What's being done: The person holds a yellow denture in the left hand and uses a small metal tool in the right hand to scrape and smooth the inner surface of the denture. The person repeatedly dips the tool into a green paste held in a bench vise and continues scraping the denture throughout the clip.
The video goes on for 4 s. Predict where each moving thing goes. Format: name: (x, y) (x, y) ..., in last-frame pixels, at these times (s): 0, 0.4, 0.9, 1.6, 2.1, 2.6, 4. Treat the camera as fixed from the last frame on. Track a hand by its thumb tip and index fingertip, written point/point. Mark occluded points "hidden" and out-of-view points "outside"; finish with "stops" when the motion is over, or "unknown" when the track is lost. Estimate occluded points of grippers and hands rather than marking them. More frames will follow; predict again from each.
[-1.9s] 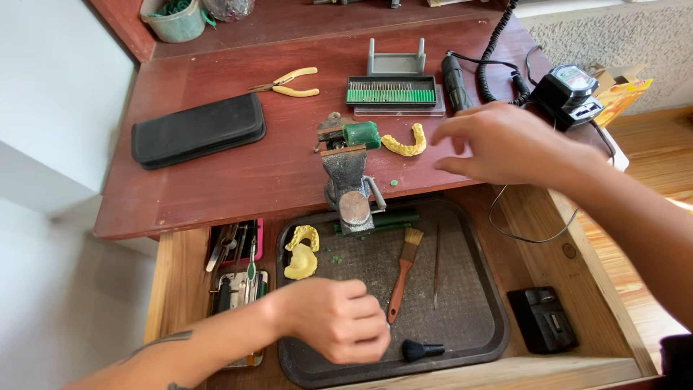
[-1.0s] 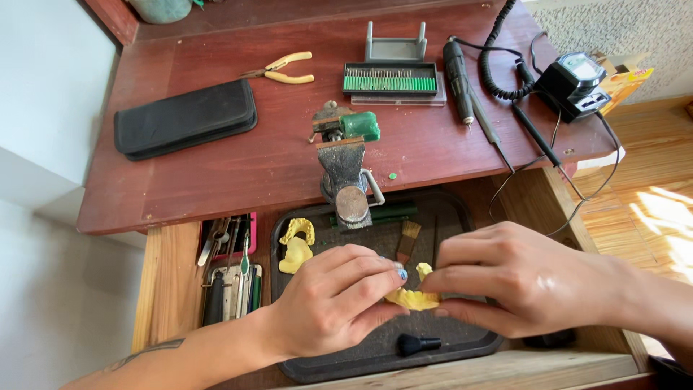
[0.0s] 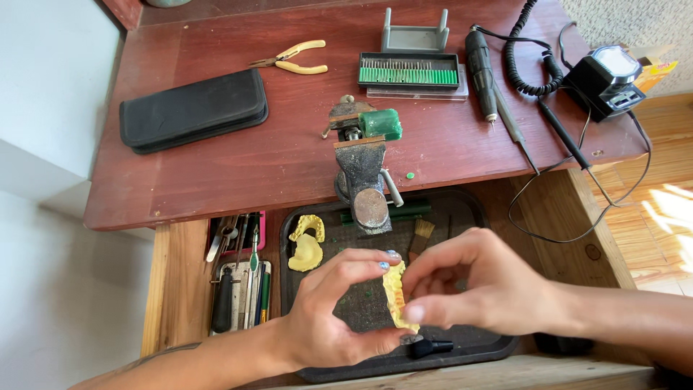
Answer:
yellow denture model: (396, 297) (387, 287) (388, 288) (386, 305) (369, 315) (381, 316) (397, 327)
black corded wax pen with metal tip: (567, 140) (567, 140) (553, 128) (643, 152) (532, 169) (556, 165) (563, 173)
left hand: (405, 338)/(384, 274) (393, 326)/(376, 261) (393, 320)/(380, 253) (391, 339)/(379, 262) (375, 342)/(368, 270) (391, 362)/(372, 286) (398, 359)/(383, 302)
right hand: (410, 315)/(409, 303) (545, 155)/(559, 165) (548, 156)/(584, 162) (656, 139)/(646, 135) (518, 187)/(507, 171) (528, 181)/(526, 168) (547, 189)/(548, 172)

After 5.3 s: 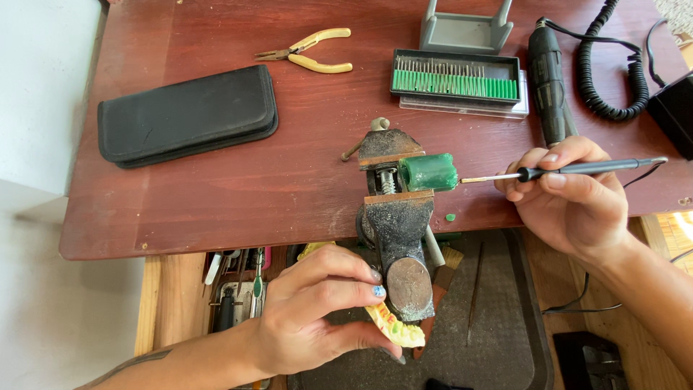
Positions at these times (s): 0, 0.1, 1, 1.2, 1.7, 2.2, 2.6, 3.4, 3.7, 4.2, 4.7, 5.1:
black corded wax pen with metal tip: (563, 170) (561, 171) (505, 250) (501, 250) (501, 255) (503, 256) (503, 255) (501, 254) (501, 253) (498, 252) (496, 248) (549, 216)
right hand: (551, 186)/(550, 169) (548, 186)/(551, 170) (493, 274)/(481, 262) (489, 272)/(480, 262) (485, 281)/(479, 268) (482, 282)/(476, 269) (485, 280)/(478, 270) (483, 281)/(476, 269) (483, 281)/(477, 272) (483, 278)/(475, 266) (480, 271)/(474, 262) (539, 233)/(528, 219)

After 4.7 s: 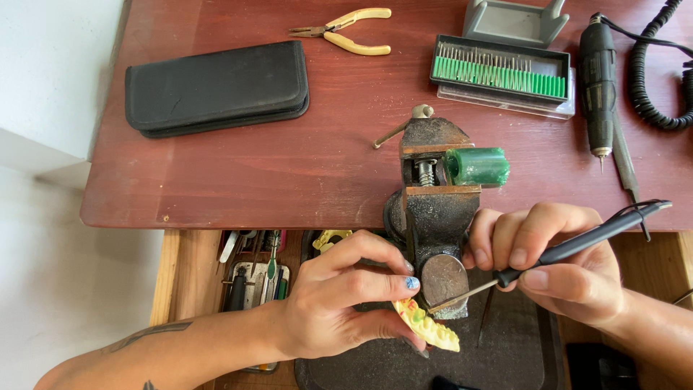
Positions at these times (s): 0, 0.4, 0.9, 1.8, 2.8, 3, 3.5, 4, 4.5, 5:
black corded wax pen with metal tip: (551, 257) (615, 227) (641, 178) (638, 179) (638, 180) (639, 178) (640, 178) (625, 242) (570, 277) (567, 278)
left hand: (419, 342)/(409, 291) (420, 342)/(415, 295) (420, 336)/(416, 285) (415, 333)/(413, 290) (413, 331)/(413, 288) (413, 333)/(413, 289) (413, 334)/(412, 286) (411, 330)/(413, 285) stops
right hand: (531, 279)/(523, 269) (601, 245)/(589, 229) (629, 188)/(631, 176) (625, 189)/(632, 176) (627, 190)/(634, 177) (628, 188)/(635, 175) (629, 189)/(634, 175) (620, 255)/(612, 229) (545, 298)/(543, 284) (539, 301)/(543, 289)

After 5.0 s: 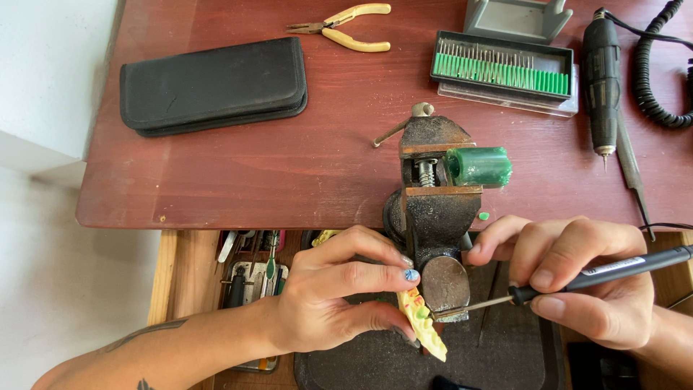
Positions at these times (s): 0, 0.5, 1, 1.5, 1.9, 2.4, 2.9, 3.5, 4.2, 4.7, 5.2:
black corded wax pen with metal tip: (572, 281) (571, 280) (573, 279) (572, 279) (573, 277) (571, 272) (572, 266) (566, 265) (564, 263) (565, 263) (586, 256)
right hand: (543, 303)/(547, 291) (542, 302)/(545, 290) (544, 300)/(548, 287) (541, 302)/(545, 289) (546, 301)/(546, 288) (540, 292)/(538, 278) (541, 288)/(539, 273) (534, 284)/(531, 273) (532, 280)/(530, 270) (534, 280)/(533, 270) (555, 278)/(552, 265)

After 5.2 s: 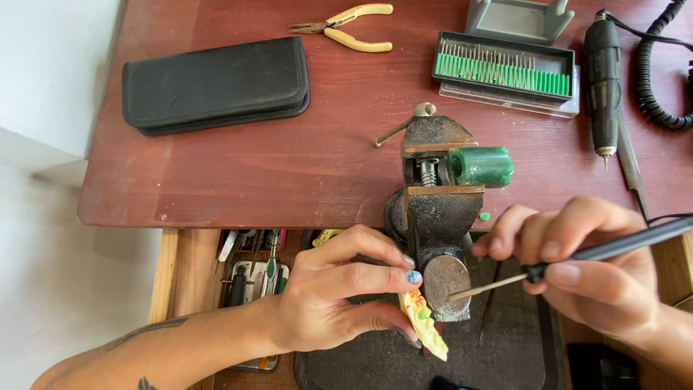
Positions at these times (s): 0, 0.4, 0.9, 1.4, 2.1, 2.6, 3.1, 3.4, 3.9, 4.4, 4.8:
black corded wax pen with metal tip: (588, 256) (661, 180) (650, 182) (653, 185) (658, 191) (652, 191) (653, 190) (652, 186) stops
right hand: (557, 278)/(554, 265) (650, 181)/(659, 172) (638, 185)/(646, 175) (641, 191)/(648, 175) (643, 202)/(656, 181) (637, 202)/(650, 178) (641, 201)/(652, 179) (640, 197)/(650, 175) stops

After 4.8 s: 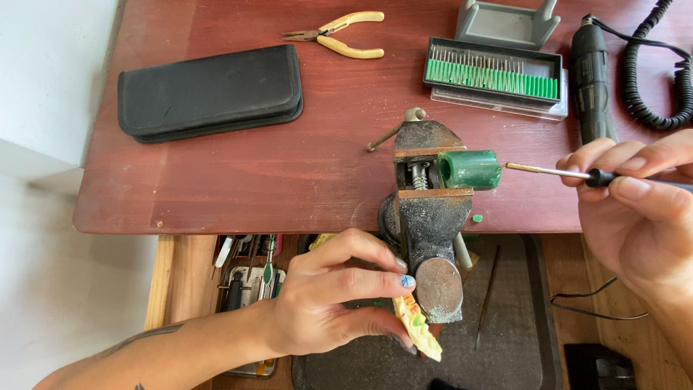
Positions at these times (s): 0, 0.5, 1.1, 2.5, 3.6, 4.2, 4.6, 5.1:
black corded wax pen with metal tip: (638, 183) (639, 182) (640, 182) (577, 290) (574, 281) stops
right hand: (626, 193)/(636, 172) (626, 190)/(636, 172) (626, 187)/(637, 172) (538, 294)/(552, 294) (538, 291)/(545, 287) (536, 292)/(545, 289) stops

